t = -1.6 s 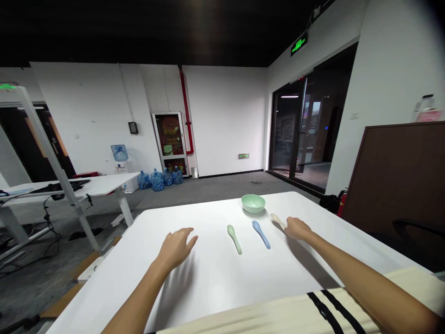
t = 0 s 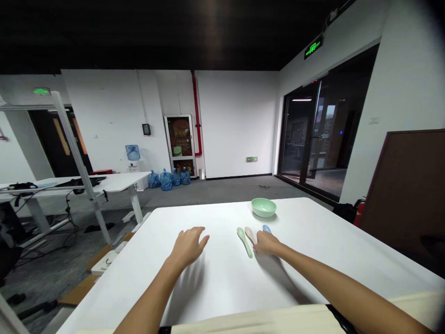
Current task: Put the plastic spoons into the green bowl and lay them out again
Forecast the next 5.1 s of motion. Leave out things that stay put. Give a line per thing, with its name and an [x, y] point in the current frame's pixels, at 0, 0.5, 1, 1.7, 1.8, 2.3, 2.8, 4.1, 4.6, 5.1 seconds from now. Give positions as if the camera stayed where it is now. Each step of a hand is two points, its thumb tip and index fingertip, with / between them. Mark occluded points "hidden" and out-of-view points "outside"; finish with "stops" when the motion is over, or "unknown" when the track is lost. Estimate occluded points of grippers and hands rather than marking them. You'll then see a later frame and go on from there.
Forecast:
green plastic spoon: [245, 241] [245, 241] [242, 238] [292, 227] [294, 230] stops
right hand: [258, 249]/[259, 247] [248, 241]/[252, 241] [246, 247]/[247, 242] [297, 233]/[300, 235] [300, 235]/[303, 237] [303, 238]/[304, 240] [301, 238]/[304, 240] [289, 229]/[295, 233] [264, 230]/[269, 232] [255, 241]/[260, 243]

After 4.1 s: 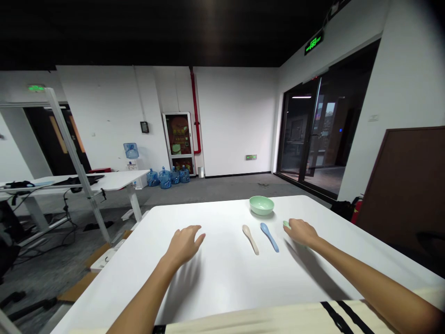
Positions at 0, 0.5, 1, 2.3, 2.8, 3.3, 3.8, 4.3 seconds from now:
beige plastic spoon: [250, 238] [250, 238] [250, 238] [248, 236] [249, 234] [254, 216] [264, 202] [261, 202]
right hand: [286, 226]/[292, 230] [261, 228]/[265, 229] [252, 239]/[257, 240] [253, 243]/[257, 244] [253, 239]/[258, 243] [258, 222]/[263, 227] [267, 207]/[270, 208] [265, 205]/[268, 206]

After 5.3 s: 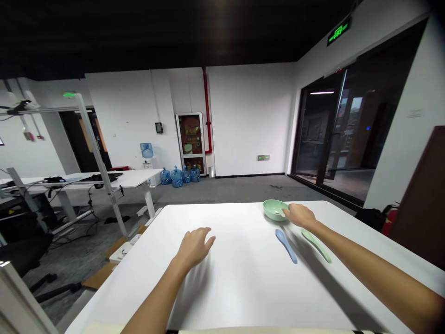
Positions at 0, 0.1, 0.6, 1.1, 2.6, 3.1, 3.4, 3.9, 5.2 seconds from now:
beige plastic spoon: [280, 213] [282, 216] [282, 216] [282, 216] [277, 214] [276, 212] [278, 216] [275, 236] [282, 244]
right hand: [284, 209]/[290, 214] [287, 211]/[293, 214] [291, 232]/[293, 223] [293, 237]/[296, 229] [279, 214]/[283, 216] [280, 212]/[283, 216] [281, 218]/[285, 223] [281, 243]/[285, 245] [284, 251]/[289, 257]

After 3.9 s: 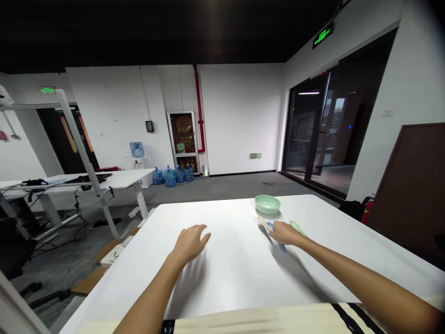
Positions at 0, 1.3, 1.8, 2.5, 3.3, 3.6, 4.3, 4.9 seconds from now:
beige plastic spoon: [265, 225] [269, 229] [271, 230] [277, 236] stops
blue plastic spoon: [277, 239] [277, 239] [277, 239] [271, 234] [267, 229] [248, 228] [242, 237] [243, 238]
right hand: [271, 233]/[275, 235] [274, 240]/[279, 245] [277, 244]/[280, 247] unknown

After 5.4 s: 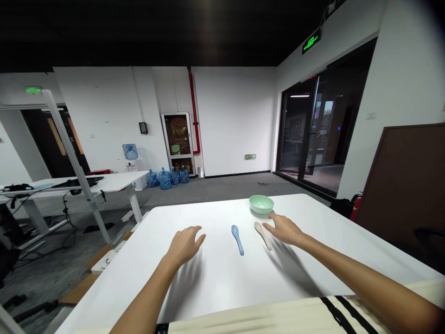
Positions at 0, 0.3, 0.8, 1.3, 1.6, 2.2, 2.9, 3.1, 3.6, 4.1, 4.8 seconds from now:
beige plastic spoon: [263, 235] [263, 235] [263, 235] [263, 235] [263, 235] [263, 212] [263, 202] [263, 204] [263, 206] stops
right hand: [265, 223]/[267, 218] [273, 224]/[275, 213] [274, 227]/[277, 216] [273, 227]/[275, 222] [267, 227]/[271, 227] unknown

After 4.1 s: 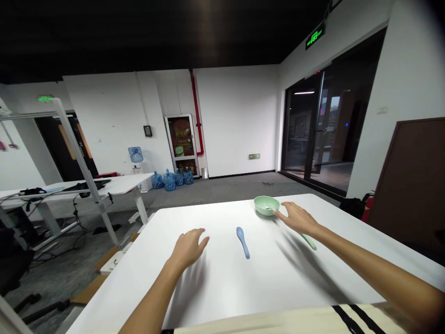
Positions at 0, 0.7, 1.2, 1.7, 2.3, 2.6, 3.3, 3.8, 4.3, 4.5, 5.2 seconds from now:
beige plastic spoon: [270, 210] [270, 210] [270, 210] [270, 210] [265, 208] [265, 208] [288, 201] [307, 220] [311, 230] [310, 230] [303, 224]
right hand: [276, 211]/[280, 206] [278, 229]/[281, 222] [278, 225]/[281, 220] [271, 204]/[275, 206] [266, 207]/[271, 208] [267, 207]/[270, 208] [293, 208]/[298, 212] [313, 231]/[317, 233] [318, 241]/[319, 239] [318, 241]/[318, 239] [304, 229]/[310, 232]

